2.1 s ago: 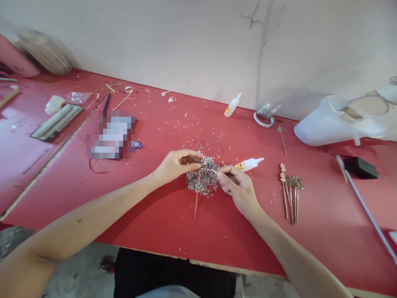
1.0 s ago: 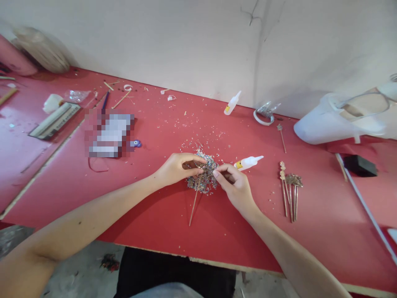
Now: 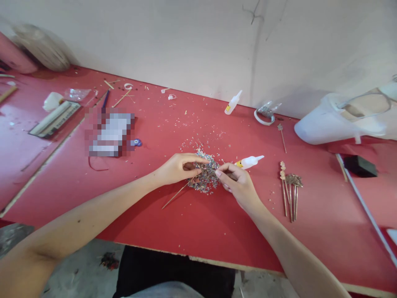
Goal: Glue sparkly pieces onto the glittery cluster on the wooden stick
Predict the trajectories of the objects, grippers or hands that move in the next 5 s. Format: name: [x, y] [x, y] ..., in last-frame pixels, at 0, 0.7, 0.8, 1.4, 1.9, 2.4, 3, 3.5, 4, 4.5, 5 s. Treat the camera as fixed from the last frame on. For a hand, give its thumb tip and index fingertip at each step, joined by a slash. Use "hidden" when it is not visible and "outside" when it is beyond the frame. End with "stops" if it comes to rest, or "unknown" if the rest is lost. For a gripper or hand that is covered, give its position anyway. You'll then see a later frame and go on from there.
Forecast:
gold hair stick with ornate head: [187, 185] [202, 174] [202, 174] [203, 175] [203, 175] [203, 176] [203, 175] [202, 175] [203, 175] [202, 174] [181, 181]
left hand: [201, 172]/[209, 164] [203, 173]/[208, 166] [202, 173]/[207, 166] [203, 175]/[207, 169] [203, 175]/[208, 170] [201, 174]/[206, 171] [200, 174]/[206, 171] [199, 174]/[207, 171] [201, 173]/[206, 172] stops

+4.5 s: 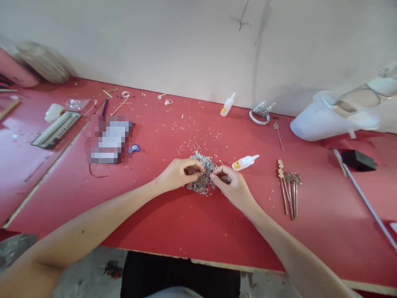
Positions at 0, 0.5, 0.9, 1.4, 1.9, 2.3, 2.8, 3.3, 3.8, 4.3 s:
gold hair stick with ornate head: [201, 176] [181, 184] [181, 184] [180, 185] [180, 185] [180, 185] [179, 182] [191, 175] stops
left hand: [198, 176]/[203, 174] [200, 175]/[201, 174] [200, 175]/[201, 173] [201, 176]/[200, 174] [201, 176]/[200, 174] [200, 175]/[199, 174] [199, 171]/[197, 169] stops
right hand: [211, 176]/[215, 180] [211, 175]/[214, 180] [212, 176]/[215, 181] [211, 176]/[215, 181] [212, 175]/[215, 181] [213, 175]/[217, 180] [212, 169]/[211, 170] [205, 173]/[205, 174] stops

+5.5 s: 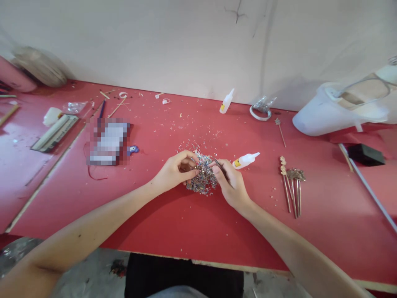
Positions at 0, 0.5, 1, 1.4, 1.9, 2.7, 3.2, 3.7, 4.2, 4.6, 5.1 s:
gold hair stick with ornate head: [189, 180] [182, 189] [188, 198] [192, 202] [191, 201] [205, 199] [208, 197] [214, 197] [215, 198] [218, 201] [221, 199]
small metal tweezers: [222, 171] [214, 171] [215, 172] [215, 172] [213, 172] [215, 171] [212, 179] [213, 177] stops
left hand: [200, 172]/[197, 164] [202, 175]/[201, 169] [203, 175]/[200, 170] [202, 176]/[202, 171] [203, 176]/[199, 172] [200, 169]/[194, 167] [198, 165]/[193, 165] [197, 164]/[193, 165] [197, 163]/[195, 165] [198, 164]/[195, 167] [198, 166]/[195, 168]
right hand: [215, 168]/[210, 168] [205, 175]/[206, 175] [206, 173]/[205, 175] [205, 173]/[205, 176] [204, 174]/[204, 177] [204, 175]/[209, 178] [202, 180]/[215, 189] [204, 178]/[214, 189] stops

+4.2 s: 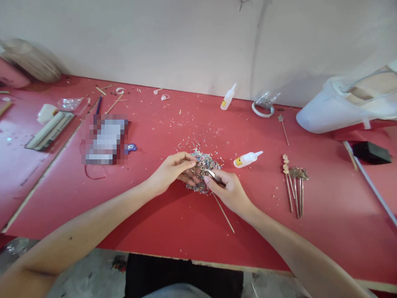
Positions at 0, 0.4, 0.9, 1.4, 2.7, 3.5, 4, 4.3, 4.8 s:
gold hair stick with ornate head: [216, 198] [218, 201] [222, 199] [225, 197] [228, 200] [233, 196] [232, 194] [233, 196] [216, 202]
small metal tweezers: [214, 176] [213, 176] [214, 176] [214, 173] [214, 176] [216, 171] [216, 169] [214, 170] [214, 181]
left hand: [197, 162]/[195, 164] [198, 163]/[195, 166] [198, 165]/[195, 167] [199, 166]/[198, 165] [200, 169]/[202, 165] [199, 173]/[200, 171] [196, 171]/[199, 172] stops
right hand: [206, 178]/[219, 187] [206, 179]/[219, 187] [206, 178]/[217, 186] [208, 176]/[215, 184] [207, 180]/[219, 187] [212, 175]/[220, 185] [213, 174]/[222, 183] [212, 175]/[220, 184] [208, 184]/[216, 190]

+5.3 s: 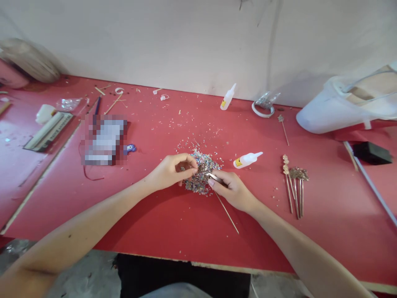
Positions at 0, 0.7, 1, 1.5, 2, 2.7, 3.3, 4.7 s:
gold hair stick with ornate head: [220, 201] [218, 201] [206, 201] stops
right hand: [208, 180]/[220, 188] [205, 182]/[215, 188] [211, 173]/[211, 176] [207, 177]/[208, 180] stops

